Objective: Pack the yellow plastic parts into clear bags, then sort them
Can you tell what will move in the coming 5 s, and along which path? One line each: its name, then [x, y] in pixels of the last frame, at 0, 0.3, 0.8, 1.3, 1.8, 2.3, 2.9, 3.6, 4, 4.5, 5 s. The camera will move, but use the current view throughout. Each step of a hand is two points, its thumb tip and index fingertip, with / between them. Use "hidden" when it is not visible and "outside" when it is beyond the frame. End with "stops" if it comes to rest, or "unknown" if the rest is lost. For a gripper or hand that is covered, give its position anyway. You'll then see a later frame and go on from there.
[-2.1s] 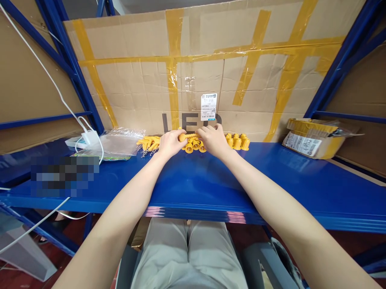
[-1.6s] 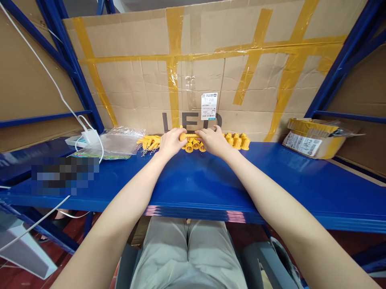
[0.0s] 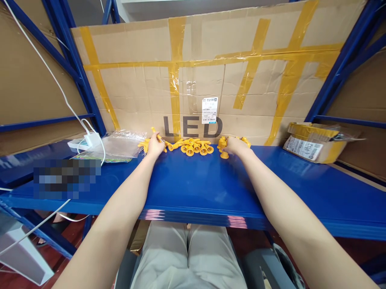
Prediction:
yellow plastic T-handle: hidden hidden hidden hidden hidden hidden hidden hidden hidden [188, 126] [198, 128]
left hand: [162, 143]/[161, 132] [157, 139]/[155, 130] [155, 144]/[155, 135] [156, 147]/[158, 137] [158, 147]/[158, 137] unknown
right hand: [224, 150]/[226, 146] [223, 150]/[226, 146] [223, 150]/[229, 144] [217, 143]/[220, 141] [215, 146]/[217, 144] [213, 146]/[216, 145] [214, 147]/[216, 146] [213, 147]/[215, 146] [213, 148]/[215, 146] [201, 141]/[201, 142] [200, 133]/[195, 138]

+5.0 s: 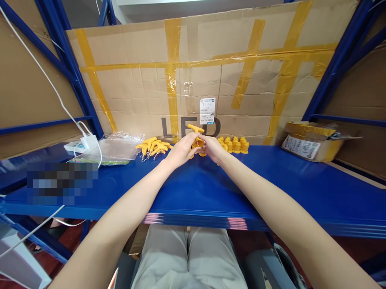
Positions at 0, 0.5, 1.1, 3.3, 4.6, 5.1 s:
yellow plastic T-handle: [195, 129] [183, 131] [185, 142] [152, 140] hidden hidden
yellow plastic T-handle: hidden [218, 161] [218, 161] [218, 161] hidden [184, 138]
yellow plastic flared socket: [200, 143] [199, 142] [202, 137] [235, 143] hidden hidden
yellow plastic flared socket: hidden [201, 156] [201, 156] [201, 156] [204, 135] [202, 139]
left hand: [199, 147]/[203, 134] [184, 139]/[189, 132] [186, 143]/[187, 138] [153, 144]/[152, 139] [165, 141]/[167, 137] [185, 143]/[186, 132]
right hand: [198, 134]/[193, 139] [194, 138]/[193, 140] [209, 137]/[200, 135] [232, 150]/[231, 148] [205, 141]/[205, 132] [196, 143]/[197, 136]

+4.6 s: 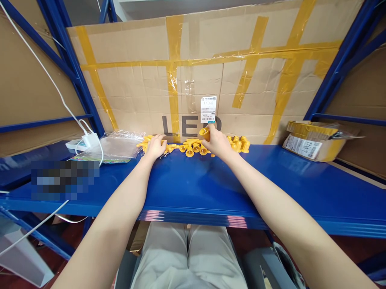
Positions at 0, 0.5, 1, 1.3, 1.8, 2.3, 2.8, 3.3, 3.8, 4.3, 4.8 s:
yellow plastic T-handle: hidden [185, 136] [182, 140] [184, 142] [184, 141] [183, 143] [183, 143] [181, 145] [160, 133] [152, 139] [153, 138]
yellow plastic flared socket: [205, 134] [202, 137] [201, 141] [201, 141] [200, 142] [200, 142] [201, 142] [200, 144] [199, 145] [216, 137] [244, 152]
left hand: [165, 140]/[167, 135] [185, 141]/[187, 130] [183, 142]/[186, 132] [187, 145]/[189, 134] [185, 144]/[187, 134] [185, 145]/[187, 136] [185, 148]/[186, 140] [183, 148]/[185, 141] [163, 140]/[165, 133] [161, 145]/[159, 139] [161, 146]/[161, 142]
right hand: [206, 140]/[205, 131] [197, 141]/[198, 135] [198, 143]/[196, 140] [205, 142]/[200, 139] [204, 143]/[200, 140] [200, 145]/[197, 143] [205, 144]/[199, 141] [201, 146]/[200, 146] [198, 147]/[198, 146] [215, 137]/[216, 136] [239, 149]/[241, 144]

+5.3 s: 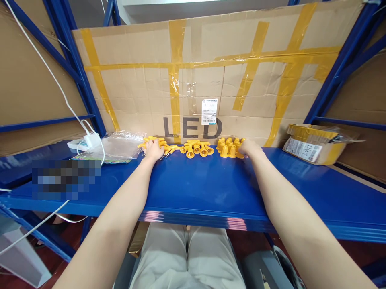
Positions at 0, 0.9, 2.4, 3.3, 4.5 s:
left hand: [163, 146]/[159, 140] [180, 154]/[186, 147] [187, 141]/[188, 139] [181, 140]/[186, 137] [185, 144]/[186, 140]
right hand: [239, 151]/[240, 147] [241, 151]/[241, 146] [195, 154]/[194, 151] [200, 141]/[195, 140] [205, 137]/[198, 138]

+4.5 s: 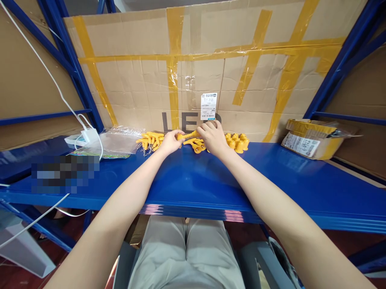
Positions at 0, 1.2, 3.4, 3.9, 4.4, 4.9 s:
yellow plastic T-handle: [181, 137] [184, 140] [161, 134] stops
yellow plastic flared socket: [197, 134] [201, 136] hidden [248, 148] stops
left hand: [184, 139]/[185, 135] [187, 141]/[188, 137] [165, 143]/[164, 136] stops

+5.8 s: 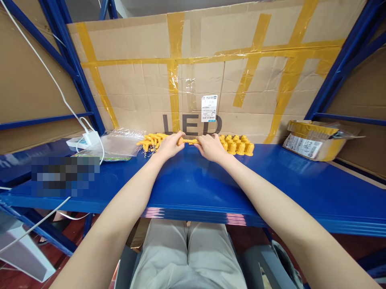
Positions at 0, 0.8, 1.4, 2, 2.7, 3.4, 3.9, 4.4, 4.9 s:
yellow plastic T-handle: [182, 141] [183, 143] [184, 148] [184, 147] [167, 135] [157, 136] [155, 135] [158, 135] [158, 135]
yellow plastic flared socket: [198, 141] [198, 142] [197, 144] [197, 144] [210, 138] [230, 154] [227, 153] [227, 154] [227, 150]
left hand: [182, 144]/[186, 137] [183, 147]/[186, 138] [186, 151]/[187, 151] [185, 151]/[187, 150] [168, 140]/[169, 135] [162, 141]/[158, 135] [161, 142]/[160, 137] [164, 142]/[162, 135] [166, 144]/[163, 137]
right hand: [196, 143]/[196, 141] [199, 144]/[198, 141] [200, 142]/[196, 142] [199, 146]/[198, 144] [209, 140]/[210, 138] [231, 153]/[231, 148] [224, 150]/[227, 150] [225, 142]/[226, 140] [199, 154]/[199, 150]

